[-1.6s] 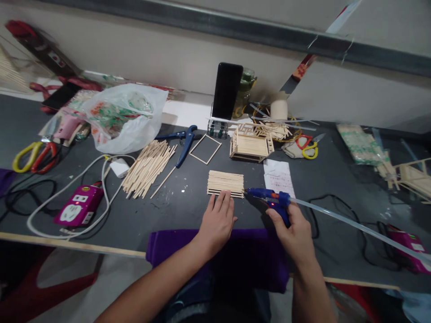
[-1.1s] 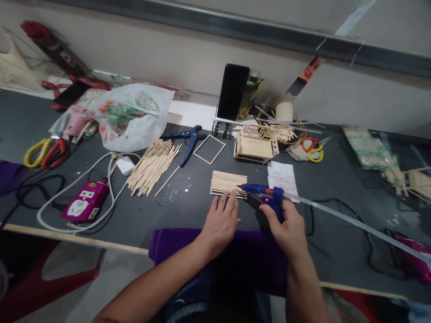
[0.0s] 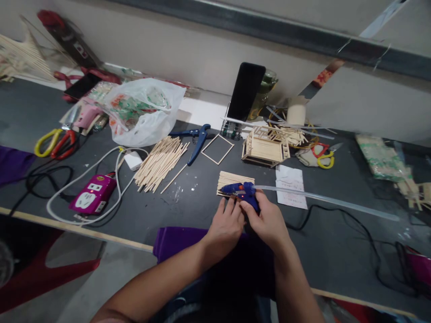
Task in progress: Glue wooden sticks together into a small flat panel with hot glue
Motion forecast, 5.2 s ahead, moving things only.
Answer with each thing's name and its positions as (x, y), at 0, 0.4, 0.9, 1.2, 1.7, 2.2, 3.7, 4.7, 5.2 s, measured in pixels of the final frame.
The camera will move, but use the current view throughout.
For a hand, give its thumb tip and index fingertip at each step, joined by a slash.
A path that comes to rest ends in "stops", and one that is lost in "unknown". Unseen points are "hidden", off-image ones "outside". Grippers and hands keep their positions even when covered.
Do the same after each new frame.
blue hot glue gun: (243, 191) (243, 191) (243, 191) (243, 192) (248, 189) hidden (281, 182) (292, 184) (290, 182)
single wooden stick: (174, 179) (174, 179) (174, 179) (174, 179) (174, 179) (174, 179) (174, 179) (238, 199) (238, 196)
left hand: (243, 219)/(244, 206) (243, 218)/(245, 205) (242, 218)/(245, 204) (243, 218)/(244, 205) (245, 219)/(244, 203) (245, 219)/(244, 203) (201, 193)/(200, 196) (233, 197)/(231, 200) (240, 197)/(237, 199)

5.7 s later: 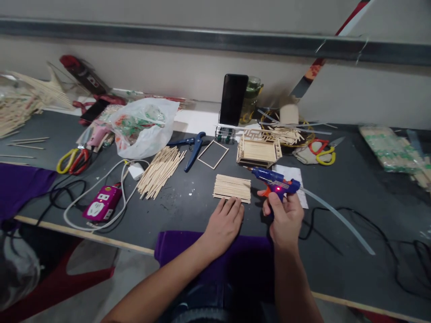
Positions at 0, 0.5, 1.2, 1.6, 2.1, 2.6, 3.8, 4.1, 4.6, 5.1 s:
blue hot glue gun: (277, 182) (275, 181) (279, 200) (281, 209) stops
left hand: (240, 218)/(243, 207) (240, 217)/(242, 206) (239, 217)/(241, 206) (237, 217)/(242, 206) (236, 217)/(242, 207) (237, 217)/(241, 205) (211, 194)/(212, 195) stops

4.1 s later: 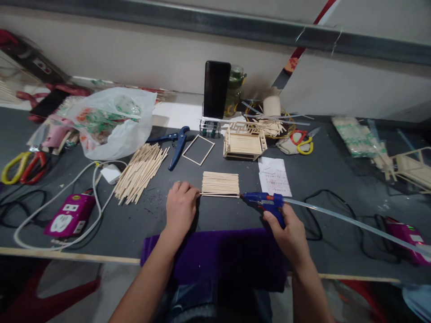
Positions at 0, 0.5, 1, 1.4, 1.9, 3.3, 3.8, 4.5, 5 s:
blue hot glue gun: (267, 201) (267, 201) (268, 201) (274, 201) (257, 188) (226, 191) (227, 191) (229, 190) (246, 183)
left hand: (198, 191)/(199, 195) (200, 192)/(201, 196) (201, 192)/(202, 195) (203, 193)/(203, 194) (237, 223)/(234, 202) (232, 218)/(231, 206) stops
right hand: (266, 211)/(268, 202) (267, 210)/(269, 203) (268, 211)/(269, 203) (271, 210)/(274, 203) (253, 201)/(255, 191) (227, 200)/(228, 191) (227, 200)/(229, 191) (229, 200)/(231, 190) (244, 194)/(245, 186)

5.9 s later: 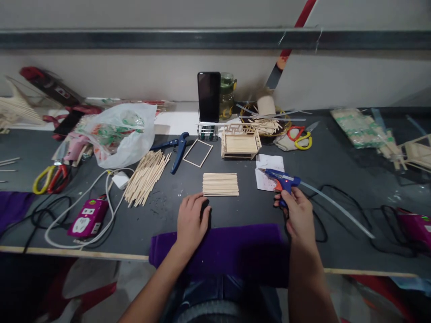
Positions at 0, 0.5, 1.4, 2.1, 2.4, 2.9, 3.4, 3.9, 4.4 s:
left hand: (208, 206)/(209, 200) (207, 205)/(208, 199) (207, 205)/(208, 197) (199, 192)/(198, 176) (199, 189)/(200, 176) (194, 184)/(197, 175) (206, 179)/(214, 172) (212, 187)/(212, 178) (215, 200)/(213, 181)
right hand: (280, 189)/(282, 188) (248, 201)/(245, 196) (242, 200)/(237, 194) (243, 189)/(238, 176) (244, 183)/(240, 178) (260, 182)/(257, 184) (260, 189)/(258, 194) (243, 188)/(237, 179) (240, 188)/(235, 174)

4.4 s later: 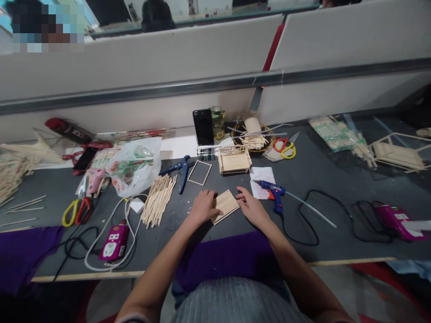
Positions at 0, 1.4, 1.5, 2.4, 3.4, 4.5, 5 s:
flat wooden stick panel: (224, 205) (199, 198) (200, 197) (208, 203) (216, 199) (219, 202) (219, 202)
left hand: (220, 213)/(217, 197) (197, 204)/(189, 202) (197, 204)/(189, 203) (198, 209)/(202, 206) (198, 204)/(203, 203) (227, 214)/(220, 193) (224, 215)/(220, 192)
right hand: (240, 200)/(235, 188) (251, 187)/(247, 187) (246, 189)/(241, 189) (220, 200)/(221, 201) (233, 197)/(225, 195) (233, 196)/(229, 190) (236, 194)/(228, 186)

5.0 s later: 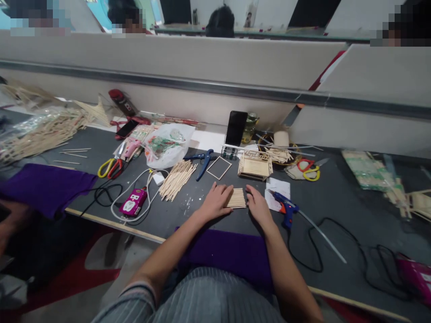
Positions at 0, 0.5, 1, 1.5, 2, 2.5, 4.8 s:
left hand: (233, 209)/(235, 187) (229, 209)/(233, 187) (268, 240)/(268, 242) (229, 220)/(231, 209) (231, 210)/(235, 188) (231, 212)/(233, 190) (220, 181)/(235, 175)
right hand: (249, 194)/(243, 185) (271, 194)/(266, 197) (270, 209)/(266, 210) (265, 210)/(262, 212) (252, 193)/(247, 191) (253, 193)/(254, 200) unknown

